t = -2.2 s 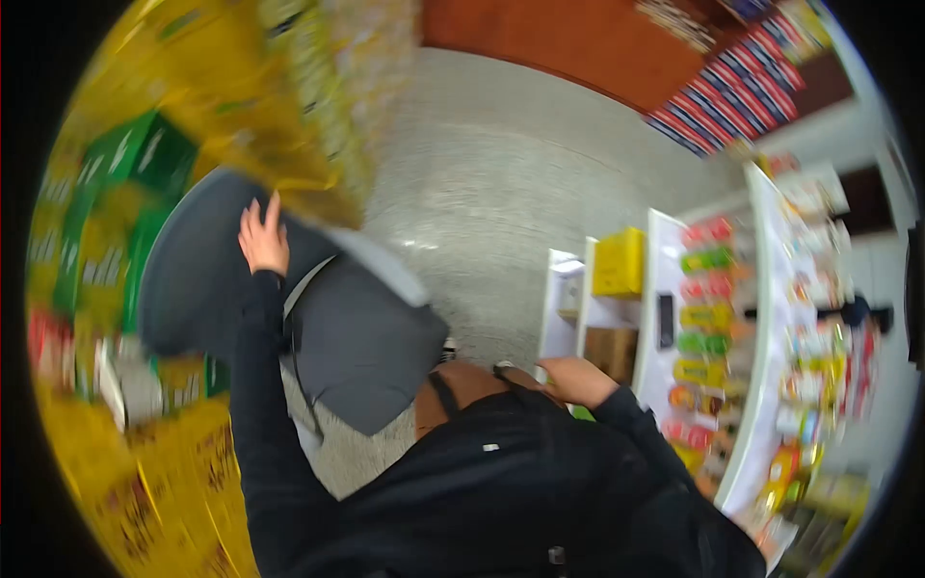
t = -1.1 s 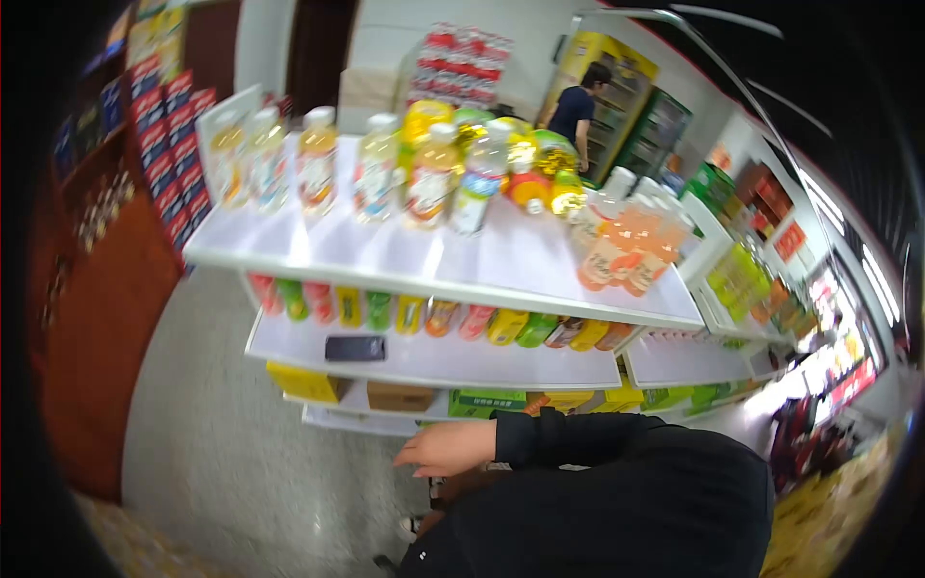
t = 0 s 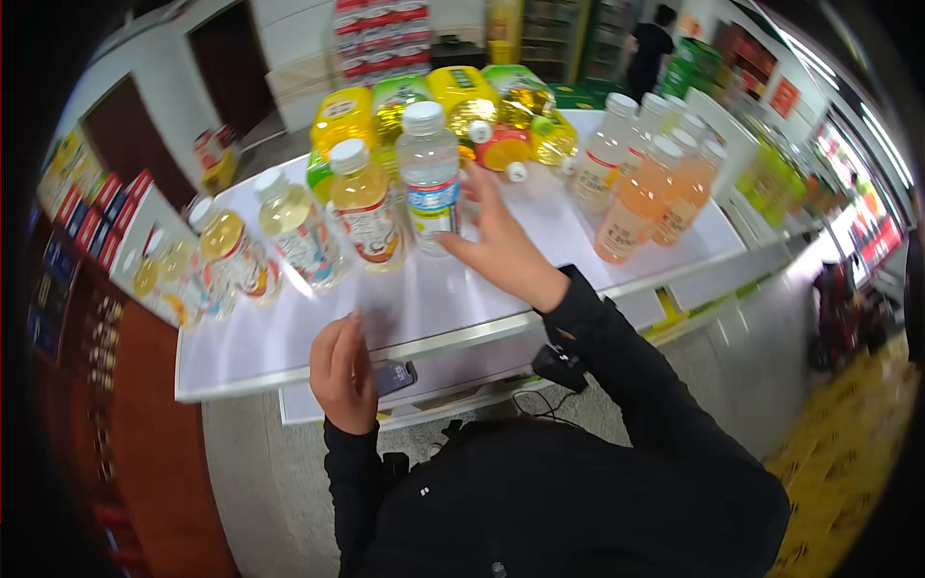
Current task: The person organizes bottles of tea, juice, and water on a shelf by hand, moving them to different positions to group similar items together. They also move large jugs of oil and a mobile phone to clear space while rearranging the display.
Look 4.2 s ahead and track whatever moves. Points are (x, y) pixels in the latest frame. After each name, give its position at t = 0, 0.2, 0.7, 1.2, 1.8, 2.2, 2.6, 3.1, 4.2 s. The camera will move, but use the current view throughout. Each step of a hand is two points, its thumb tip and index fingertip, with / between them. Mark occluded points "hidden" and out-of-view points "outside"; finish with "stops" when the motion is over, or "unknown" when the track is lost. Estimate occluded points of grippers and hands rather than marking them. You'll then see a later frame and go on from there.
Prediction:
clear water bottle with blue label: (431, 181) (434, 178) (508, 163) (489, 152) stops
tea bottle with yellow fruit label: (162, 289) (162, 289) (162, 289) (162, 289) (162, 291) (176, 324) (221, 301) stops
tea bottle with red and white label: (366, 207) (366, 207) (366, 207) (366, 207) (371, 206) (321, 278) (284, 281) (284, 281) (248, 287)
pale tea bottle with blue patterned label: (194, 280) (194, 280) (194, 280) (194, 280) (194, 280) (194, 280) (194, 280) (185, 262) (175, 253)
pale tea bottle with blue patterned label: (299, 231) (299, 231) (299, 231) (299, 231) (299, 231) (299, 231) (299, 231) (280, 206) (240, 234)
left hand: (359, 345)/(356, 313) (382, 341)/(379, 314) (395, 351)/(391, 329) (204, 325)/(170, 309) (180, 286)/(131, 281) (198, 327)/(141, 312) (190, 327)/(146, 316) (175, 283)/(186, 257) (245, 331)/(184, 297)
right hand: (442, 234)/(477, 160) (419, 228)/(450, 169) (480, 204)/(505, 171) (467, 232)/(489, 185) (359, 245)/(381, 191) (318, 335)/(338, 267) (311, 326)/(335, 228) (305, 337)/(311, 219) (273, 339)/(287, 290)

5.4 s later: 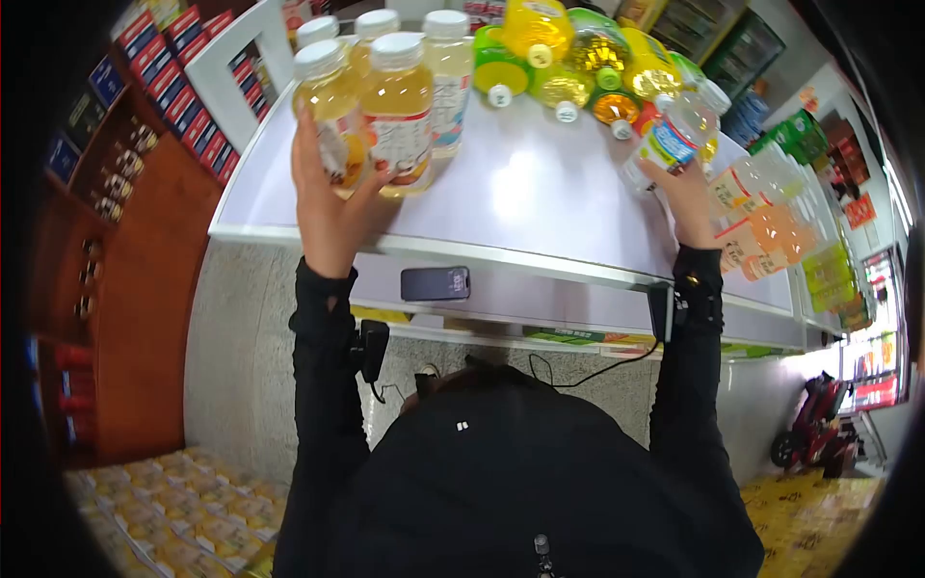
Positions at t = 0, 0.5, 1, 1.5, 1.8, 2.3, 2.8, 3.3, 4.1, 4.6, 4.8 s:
clear water bottle with blue label: (673, 139) (557, 155) (410, 137) (389, 166) (344, 141) (347, 130) (350, 133) (363, 127) stops
tea bottle with yellow fruit label: (332, 118) (332, 115) (333, 116) (332, 111) (308, 99) (310, 98) (310, 98) (310, 98) (310, 98) hidden hidden
tea bottle with red and white label: (397, 116) (397, 116) (397, 116) (397, 116) (397, 116) (397, 116) (408, 100) (431, 118) stops
left hand: (383, 171)/(306, 108) (361, 171)/(286, 110) (335, 162)/(292, 114) (328, 163)/(290, 117) (310, 174)/(282, 130) (385, 199)/(306, 130) (391, 203)/(306, 140) (398, 200)/(316, 137) (397, 208)/(311, 136) (374, 200)/(299, 132) unknown
right hand: (637, 159)/(650, 140) (515, 218)/(549, 164) (385, 224)/(432, 145) (353, 233)/(389, 159) (335, 226)/(377, 152) (413, 153)/(428, 98) (407, 124)/(420, 44) (426, 131)/(448, 64) (457, 197)/(455, 148) (469, 187)/(517, 123) (451, 198)/(480, 125)

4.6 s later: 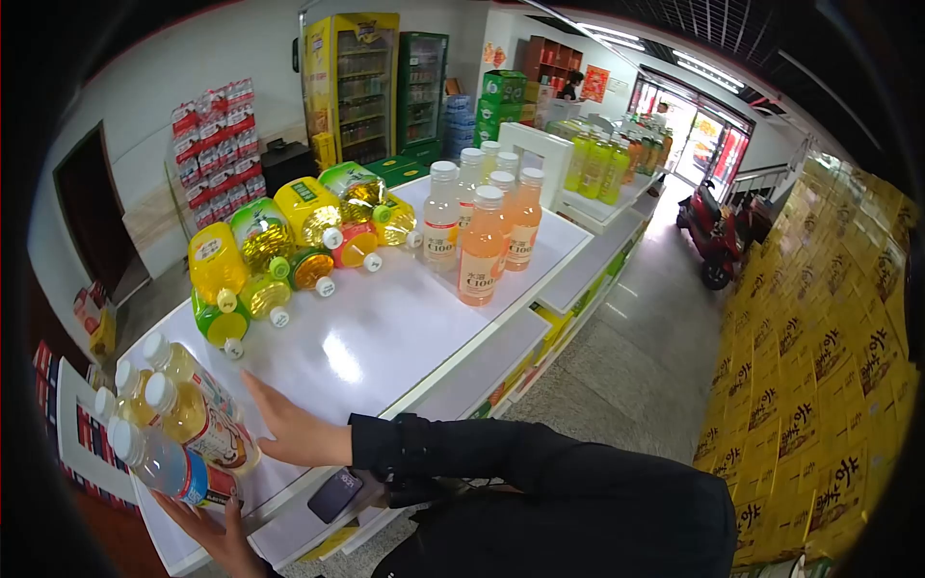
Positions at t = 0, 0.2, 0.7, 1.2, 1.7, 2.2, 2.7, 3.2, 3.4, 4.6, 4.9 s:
clear water bottle with blue label: (173, 467) (171, 470) (167, 477) (176, 468) (226, 433) stops
orange C100 juice bottle: (483, 249) (483, 249) (483, 249) (483, 249) (483, 249) (478, 244) (456, 241) (454, 239) (454, 239) (454, 243) (495, 250)
orange C100 juice bottle: (503, 210) (503, 210) (503, 210) (503, 210) (503, 210) (503, 210) (503, 210) (497, 223) (492, 220) (481, 226) (481, 226)
orange C100 juice bottle: (522, 223) (522, 223) (522, 223) (522, 223) (522, 223) (522, 223) (522, 223) (522, 214) (513, 211) (512, 182) (512, 182)
right hand: (264, 439)/(248, 371) (262, 456)/(232, 392) (271, 477)/(255, 435) (272, 478)/(262, 436) (428, 348)/(425, 310) (476, 288)/(499, 252) (460, 285)/(478, 257) (493, 258)/(528, 218) (485, 258)/(518, 215) (451, 200)/(471, 190) (510, 199)/(523, 189)

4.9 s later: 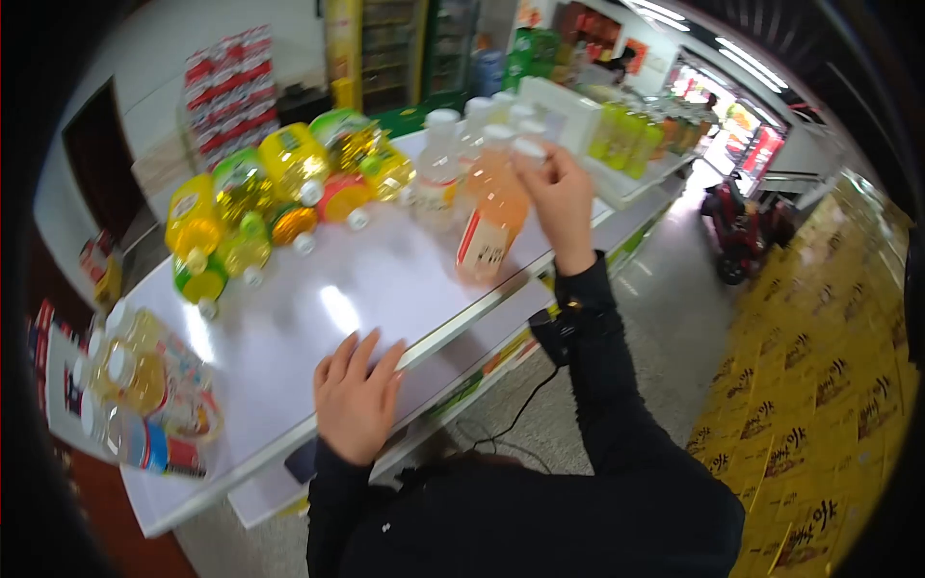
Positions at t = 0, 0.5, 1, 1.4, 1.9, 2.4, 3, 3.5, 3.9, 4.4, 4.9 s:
orange C100 juice bottle: (494, 217) (523, 214) (523, 205) stops
right hand: (514, 160)/(534, 150) (522, 174)/(547, 162) (498, 240)/(535, 190) (496, 245)/(537, 203) (492, 251)/(529, 217) (490, 254)/(528, 226) (493, 254)/(527, 231) (493, 253)/(529, 231) (493, 253)/(528, 232) (495, 262)/(526, 233) (491, 258)/(519, 234)

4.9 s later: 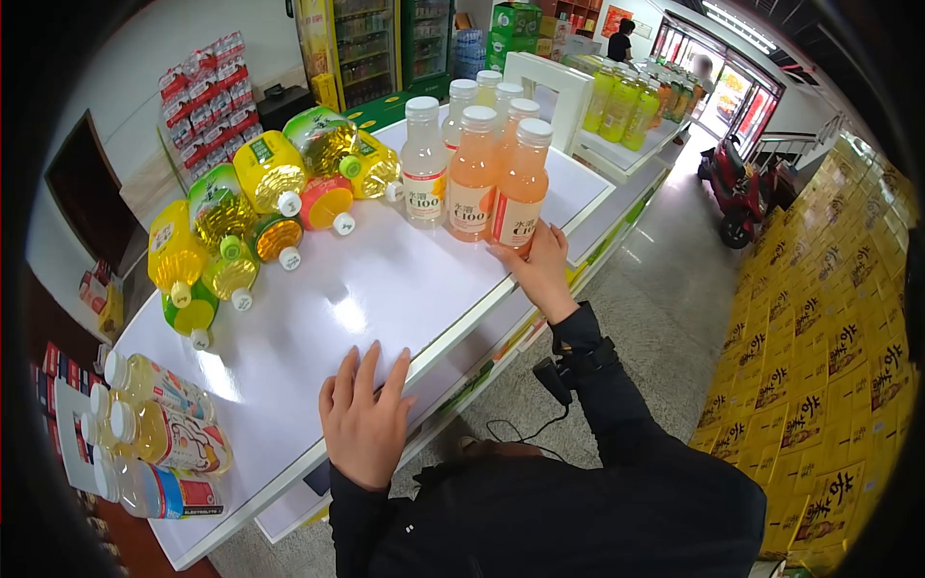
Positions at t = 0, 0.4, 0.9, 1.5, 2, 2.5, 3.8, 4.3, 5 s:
clear water bottle with blue label: (159, 488) (159, 488) (159, 488) (159, 488) (159, 488) (159, 488) (159, 488) (154, 493) (122, 507)
right hand: (491, 251)/(519, 221) (487, 253)/(515, 226) (483, 252)/(510, 231) (493, 244)/(524, 216) (494, 248)/(524, 215) (499, 250)/(520, 224) (408, 339)/(392, 334) (333, 410)/(313, 410) (316, 400)/(304, 395)

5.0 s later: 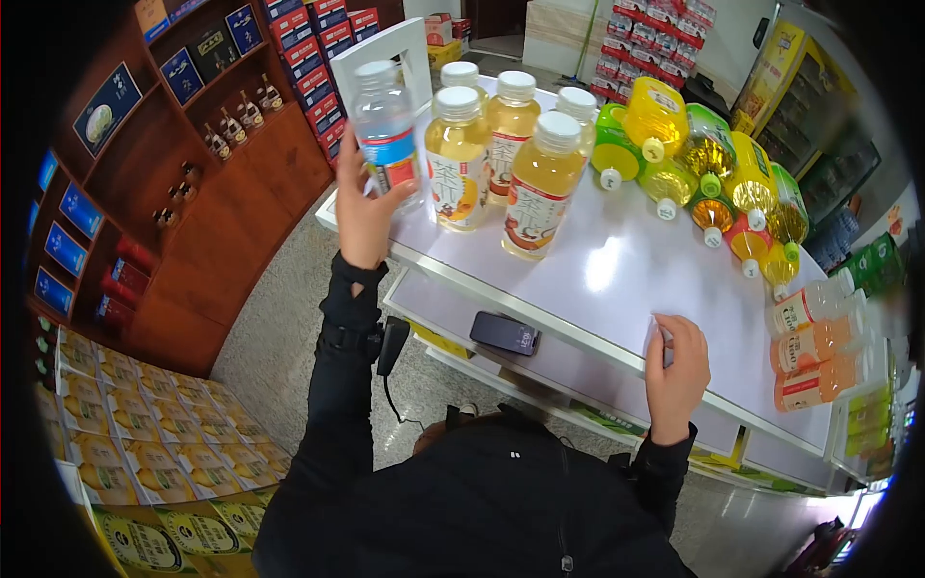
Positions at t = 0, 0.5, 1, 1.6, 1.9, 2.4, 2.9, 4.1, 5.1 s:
clear water bottle with blue label: (387, 137) (436, 138) (439, 142) (428, 137) (431, 135) (426, 146) (426, 146) hidden hidden
orange C100 juice bottle: (824, 380) (824, 380) (824, 380) (824, 380) (824, 380) (824, 380) (824, 380) (806, 391) (777, 375)
orange C100 juice bottle: (857, 358) (857, 358) (857, 358) (857, 358) (857, 358) (857, 358) (857, 358) (824, 380) (796, 364)
white C100 juice bottle: (811, 305) (811, 305) (811, 305) (811, 305) (811, 305) (811, 305) (811, 305) (811, 305) (819, 287)
yellow C100 juice bottle: (862, 315) (862, 315) (862, 315) (862, 315) (862, 315) (862, 315) (862, 315) (862, 315) (856, 334)
left hand: (412, 185)/(348, 129) (442, 209)/(409, 127) (452, 209)/(424, 126) (454, 211)/(434, 135) (460, 210)/(436, 142) (402, 181)/(355, 148) (631, 359)/(654, 355) (788, 422)/(814, 374) (801, 318)/(804, 306)
right hand: (660, 332)/(661, 320) (530, 251)/(570, 212) (531, 259)/(571, 218) (515, 275)/(564, 216) (518, 274)/(564, 216) (588, 327)/(624, 288) (802, 406)/(824, 418) (806, 417)/(821, 383) (824, 356)/(829, 323)

